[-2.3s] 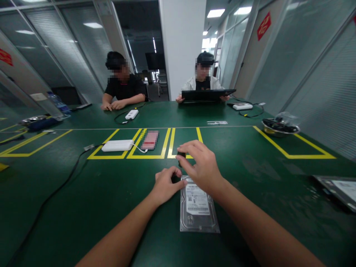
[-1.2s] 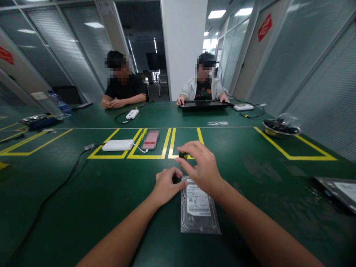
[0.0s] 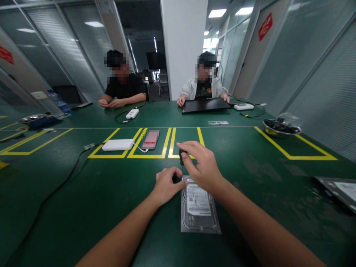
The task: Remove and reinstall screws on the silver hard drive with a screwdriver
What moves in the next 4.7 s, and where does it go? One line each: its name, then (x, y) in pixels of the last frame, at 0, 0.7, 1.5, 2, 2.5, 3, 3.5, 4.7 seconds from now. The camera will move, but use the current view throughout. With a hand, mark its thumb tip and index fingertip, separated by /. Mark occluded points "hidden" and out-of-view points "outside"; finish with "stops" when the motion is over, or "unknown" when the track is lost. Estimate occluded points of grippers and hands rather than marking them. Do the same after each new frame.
black and yellow screwdriver: (182, 158) (182, 158) (182, 157) (184, 154) (216, 145) (234, 170) (237, 181) (233, 178)
left hand: (186, 182)/(181, 177) (186, 181)/(181, 177) (186, 181)/(181, 177) (186, 181)/(181, 176) (193, 191)/(185, 172) (194, 195)/(186, 172) (195, 193)/(186, 178) (196, 192)/(186, 178)
right hand: (184, 154)/(176, 148) (182, 155)/(177, 148) (182, 156)/(179, 151) (185, 152)/(183, 142) (216, 141)/(218, 136) (230, 166)/(236, 168) (237, 183)/(242, 185) (227, 195)/(228, 183)

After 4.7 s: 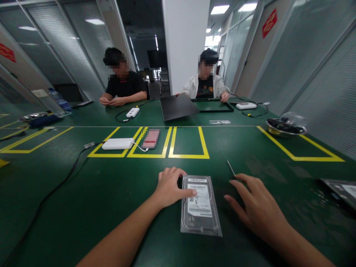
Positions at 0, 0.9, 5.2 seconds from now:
right hand: (229, 197)/(231, 184) (210, 229)/(203, 207) unknown

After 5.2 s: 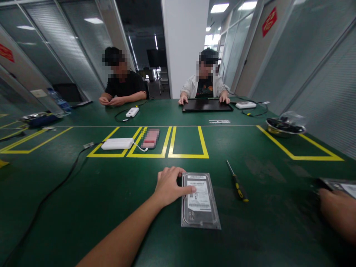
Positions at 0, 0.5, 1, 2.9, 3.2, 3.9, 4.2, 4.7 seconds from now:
small silver screw: hidden hidden hidden hidden hidden (198, 201) (198, 204) (194, 193)

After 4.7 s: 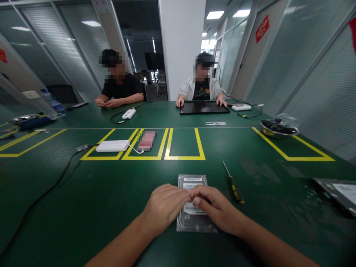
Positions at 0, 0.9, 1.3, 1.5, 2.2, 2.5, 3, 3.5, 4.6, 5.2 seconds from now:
black and yellow screwdriver: (234, 187) (234, 187) (234, 187) (234, 187) (234, 187) (234, 187) (234, 187) (234, 187) (234, 170) (243, 163)
small silver screw: (190, 196) (184, 179) hidden hidden hidden hidden hidden hidden hidden hidden
left hand: (186, 201)/(193, 198) (182, 180)/(184, 182) (195, 175)/(195, 178) (199, 174)/(199, 176) (206, 174)/(205, 176) (205, 173)/(206, 176) (205, 175)/(205, 175) (202, 179)/(203, 177) (205, 187)/(204, 183) (204, 187)/(204, 183)
right hand: (194, 199)/(190, 203) (190, 217)/(187, 202) (195, 236)/(188, 202) (203, 240)/(191, 205) (200, 231)/(192, 212) (199, 232)/(192, 213) (201, 232)/(193, 213) (211, 205)/(208, 205) (230, 174)/(229, 164) (242, 164)/(257, 154)

